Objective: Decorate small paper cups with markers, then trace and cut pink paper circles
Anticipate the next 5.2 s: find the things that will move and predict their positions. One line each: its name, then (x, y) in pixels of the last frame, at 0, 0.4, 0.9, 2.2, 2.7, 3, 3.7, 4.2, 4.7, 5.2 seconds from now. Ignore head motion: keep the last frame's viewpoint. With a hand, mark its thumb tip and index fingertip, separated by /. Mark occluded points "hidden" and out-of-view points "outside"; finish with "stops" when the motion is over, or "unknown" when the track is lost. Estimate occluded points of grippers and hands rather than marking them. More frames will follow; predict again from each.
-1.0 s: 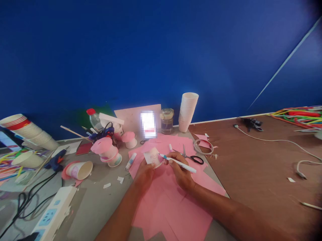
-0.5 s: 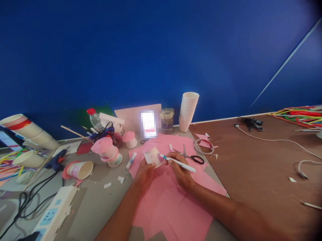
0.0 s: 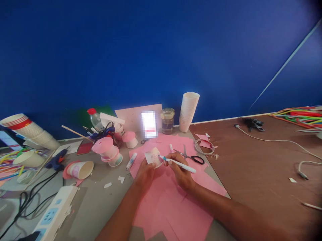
white marker with blue band: (179, 164) (178, 164) (178, 168) (176, 170) (176, 170) (177, 169) (177, 169) (181, 165) (183, 171) (177, 170)
right hand: (169, 160)/(166, 160) (169, 160)/(167, 160) (169, 163)/(166, 162) (167, 166)/(162, 164) (167, 166)/(163, 165) (168, 165)/(165, 163) (168, 165)/(165, 164) (174, 156)/(170, 150) (175, 163)/(167, 157) (168, 166)/(166, 164)

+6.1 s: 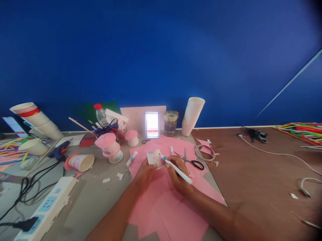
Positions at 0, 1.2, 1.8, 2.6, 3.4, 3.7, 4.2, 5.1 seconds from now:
right hand: (169, 164)/(167, 162) (170, 164)/(168, 161) (170, 164)/(167, 162) (168, 166)/(165, 165) (169, 165)/(166, 163) (169, 163)/(167, 162) (170, 161)/(168, 161) (167, 163)/(166, 153)

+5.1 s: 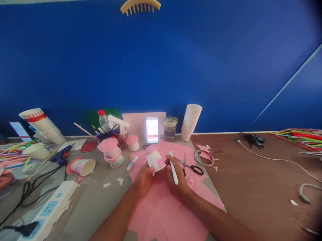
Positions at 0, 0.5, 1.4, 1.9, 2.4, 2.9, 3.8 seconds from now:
small paper cup with pink paper circle: (156, 161) (160, 162) (164, 156) (163, 157) (163, 156) (164, 155) (161, 159)
white marker with blue band: (174, 171) (174, 171) (178, 167) (177, 167) (178, 166) (178, 165) (174, 171)
left hand: (155, 168)/(157, 165) (158, 168)/(161, 166) (153, 167)/(154, 164) (155, 172)/(159, 168) (157, 176)/(160, 173) (158, 175)/(161, 173) (160, 172)/(158, 160)
right hand: (167, 167)/(166, 158) (170, 167)/(165, 160) (175, 162)/(171, 157) (174, 162)/(170, 156) (174, 161)/(170, 155) (174, 160)/(171, 155) (171, 166)/(165, 159)

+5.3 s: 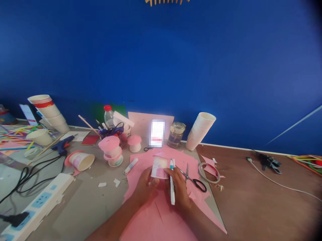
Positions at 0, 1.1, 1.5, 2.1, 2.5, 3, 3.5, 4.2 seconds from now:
small paper cup with pink paper circle: (160, 167) (160, 169) (160, 170) (157, 166) (153, 164) (144, 157) (148, 160) (152, 161)
white marker with blue band: (172, 184) (174, 180) (175, 181) (174, 180) (168, 181) (175, 176) stops
left hand: (159, 177)/(161, 169) (158, 175)/(156, 161) (158, 177)/(158, 164) (158, 175)/(153, 163) (156, 173)/(149, 164) (148, 165)/(142, 157) (145, 166)/(143, 159) (153, 185)/(153, 180)
right hand: (170, 178)/(164, 170) (170, 176)/(169, 166) (169, 176)/(170, 166) (169, 175)/(168, 165) (167, 177)/(167, 166) (173, 173)/(174, 163) stops

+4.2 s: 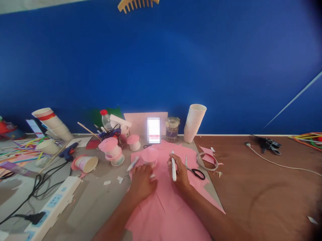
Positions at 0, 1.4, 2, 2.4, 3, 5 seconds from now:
white marker with blue band: (174, 167) (171, 164) (172, 168) (173, 169) (181, 150) (170, 158)
small white marker cap: (152, 176) (158, 172) (159, 176) (160, 177) hidden hidden
left hand: (154, 178)/(153, 174) (157, 174)/(162, 171) (156, 180)/(158, 166) (157, 182)/(161, 170) (155, 178)/(158, 166) (136, 157)/(133, 152)
right hand: (169, 164)/(169, 155) (163, 164)/(164, 168) (164, 169)/(163, 176) (163, 171)/(161, 180) (176, 155)/(176, 154) (172, 162)/(173, 151)

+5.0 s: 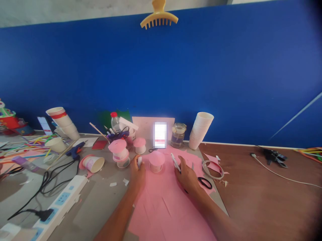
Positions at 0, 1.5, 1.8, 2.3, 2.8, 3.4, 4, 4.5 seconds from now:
small paper cup with pink paper circle: (157, 162) (157, 162) (157, 162) (157, 163) (156, 160) (153, 157) (140, 137) hidden
white marker with blue band: (177, 164) (175, 162) (184, 159) (182, 162) (165, 160) (160, 154) (149, 135) hidden
white marker with pink band: (175, 164) (167, 159) (174, 160) (180, 164) (159, 167) (149, 161) hidden hidden
white glue stick: (139, 161) (157, 165) (179, 165) (185, 166) hidden hidden (147, 135) hidden
left hand: (143, 161)/(140, 155) (154, 173)/(152, 163) (168, 187)/(166, 172) (157, 169)/(146, 155) (155, 166)/(152, 156) (148, 166)/(145, 155) (148, 168)/(148, 159) (149, 166)/(149, 159)
right hand: (178, 168)/(179, 157) (171, 168)/(169, 167) (174, 164)/(174, 168) (185, 172)/(186, 172) (157, 166)/(161, 165) (150, 161)/(156, 160) (139, 139)/(142, 138) unknown

